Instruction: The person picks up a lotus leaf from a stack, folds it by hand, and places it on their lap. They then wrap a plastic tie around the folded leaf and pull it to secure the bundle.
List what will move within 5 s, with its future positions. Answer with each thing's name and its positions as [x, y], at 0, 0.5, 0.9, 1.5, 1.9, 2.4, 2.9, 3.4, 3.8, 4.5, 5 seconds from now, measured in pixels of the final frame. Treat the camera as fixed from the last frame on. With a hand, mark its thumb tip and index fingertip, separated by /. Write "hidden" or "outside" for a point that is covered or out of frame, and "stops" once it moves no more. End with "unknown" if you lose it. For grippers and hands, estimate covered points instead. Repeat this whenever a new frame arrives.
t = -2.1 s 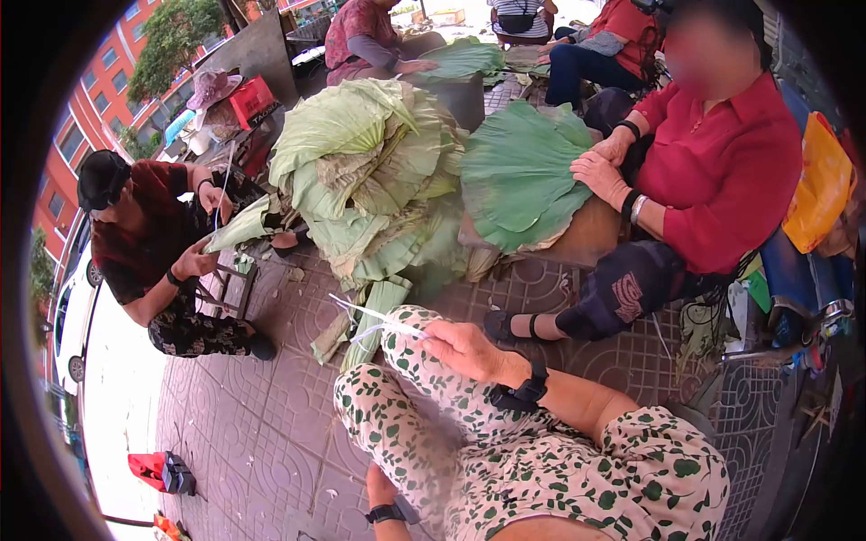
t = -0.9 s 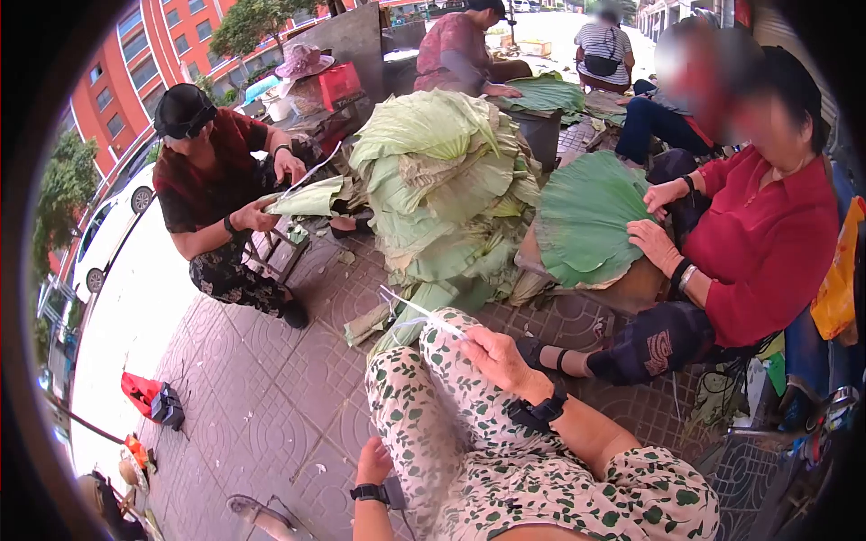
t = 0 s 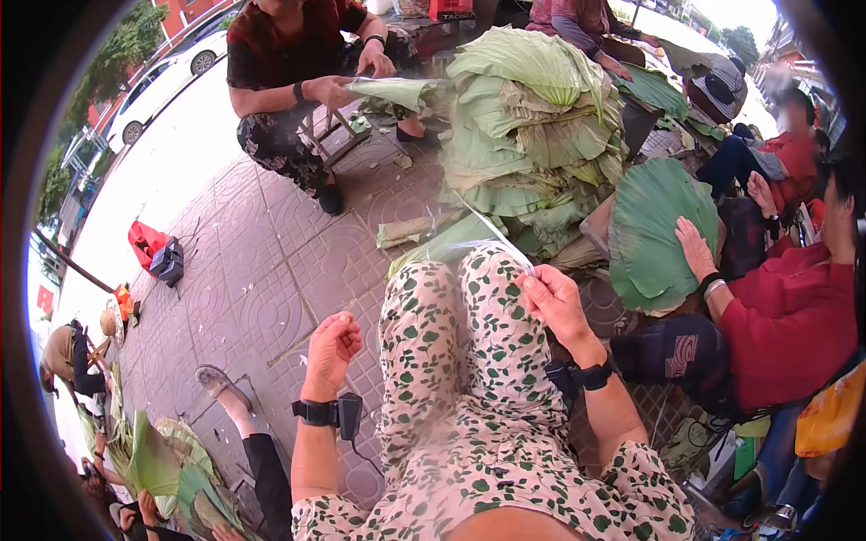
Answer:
white plastic ties: [514, 253] [513, 280] [504, 301] [462, 310] [516, 313] [497, 313] [564, 252] [574, 312] [603, 374] [579, 369] [549, 331]
left hand: [347, 318]/[352, 318] [509, 298]/[519, 310] [476, 289]/[490, 303] [470, 302]/[478, 317] [536, 333]/[538, 344] [522, 336]/[522, 344] [498, 272]/[503, 272] [478, 254]/[484, 258] [482, 257]/[488, 260] [478, 260]/[484, 260] [475, 262]/[482, 262]
right hand: [529, 280]/[519, 285] [536, 342]/[531, 338] [623, 366]/[616, 365] [760, 401]/[758, 389] [611, 345]/[599, 327] [515, 308]/[521, 309] [605, 217]/[595, 225] [593, 278]/[594, 285] [615, 350]/[617, 357] [590, 376]/[594, 377] [552, 334]/[553, 323]

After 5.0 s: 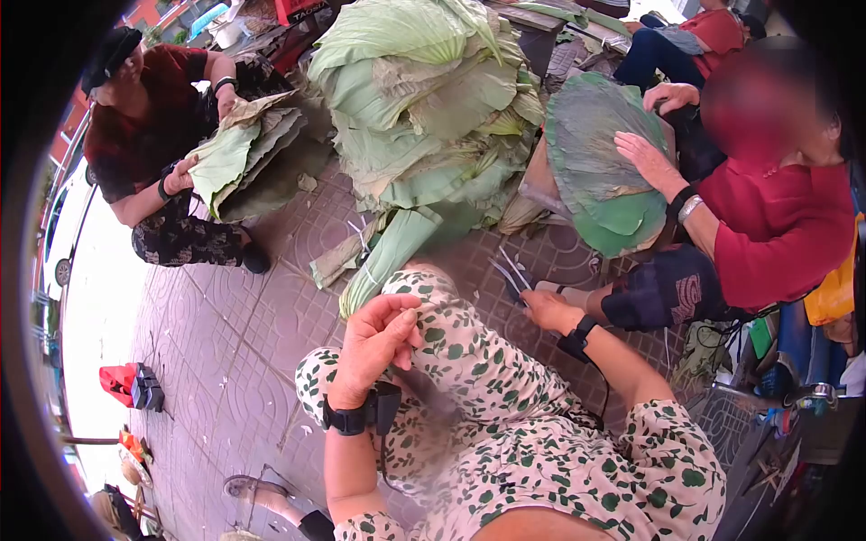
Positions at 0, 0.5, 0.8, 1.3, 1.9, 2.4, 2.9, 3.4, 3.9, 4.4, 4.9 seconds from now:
white plastic ties: [522, 288] [507, 288] [516, 278] [550, 317] [550, 317] [550, 317] [550, 317] [550, 317] hidden hidden hidden
tied light green lotus leaf bundle: [390, 257] [390, 257] [390, 257] [390, 257] [390, 257] [390, 257] [390, 257] [390, 257] [390, 257] [380, 254] [327, 214]
left hand: [411, 312]/[419, 304] [415, 318]/[422, 305] [413, 326]/[419, 310] [418, 324]/[427, 310] [414, 316]/[422, 306] [411, 312]/[418, 301] [408, 310]/[415, 300] [409, 313]/[417, 304] [405, 328]/[408, 305] [389, 322]/[391, 299] [366, 293]/[337, 268]
right hand: [527, 313]/[524, 300] [482, 303]/[478, 297] [459, 282]/[458, 277] [509, 271]/[504, 267] [701, 288]/[694, 265] [708, 358]/[702, 349] [752, 383]/[751, 365] [483, 108]/[453, 101] [418, 243]/[421, 244] [414, 226]/[413, 224] [367, 177]/[351, 163]

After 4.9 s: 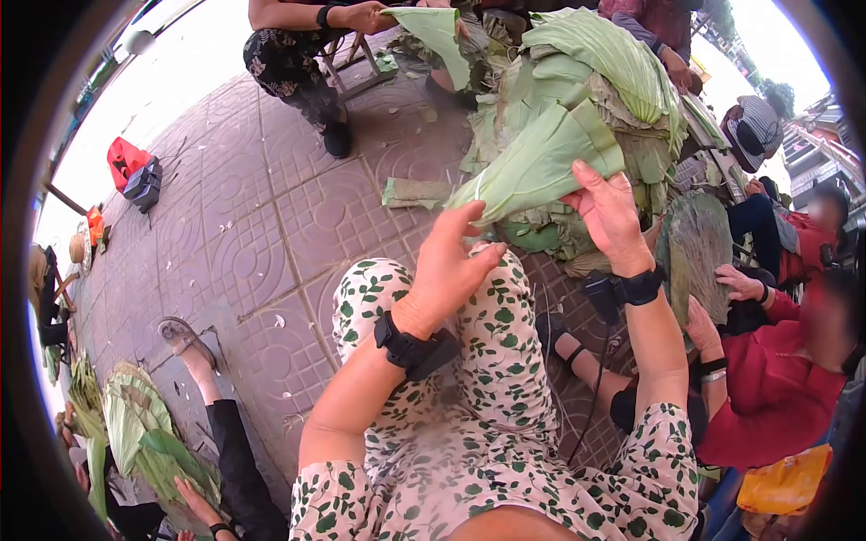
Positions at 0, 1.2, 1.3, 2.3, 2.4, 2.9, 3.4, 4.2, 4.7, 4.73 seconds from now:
tied light green lotus leaf bundle: [536, 165] [399, 189] [400, 191] [424, 190] [425, 191] [445, 185] [460, 190] [460, 199] stops
left hand: [497, 248]/[481, 208] [412, 203]/[422, 197] [413, 204]/[423, 198] [419, 210]/[435, 202] [420, 211]/[439, 204] [441, 220]/[464, 214] [476, 238]/[461, 207] stops

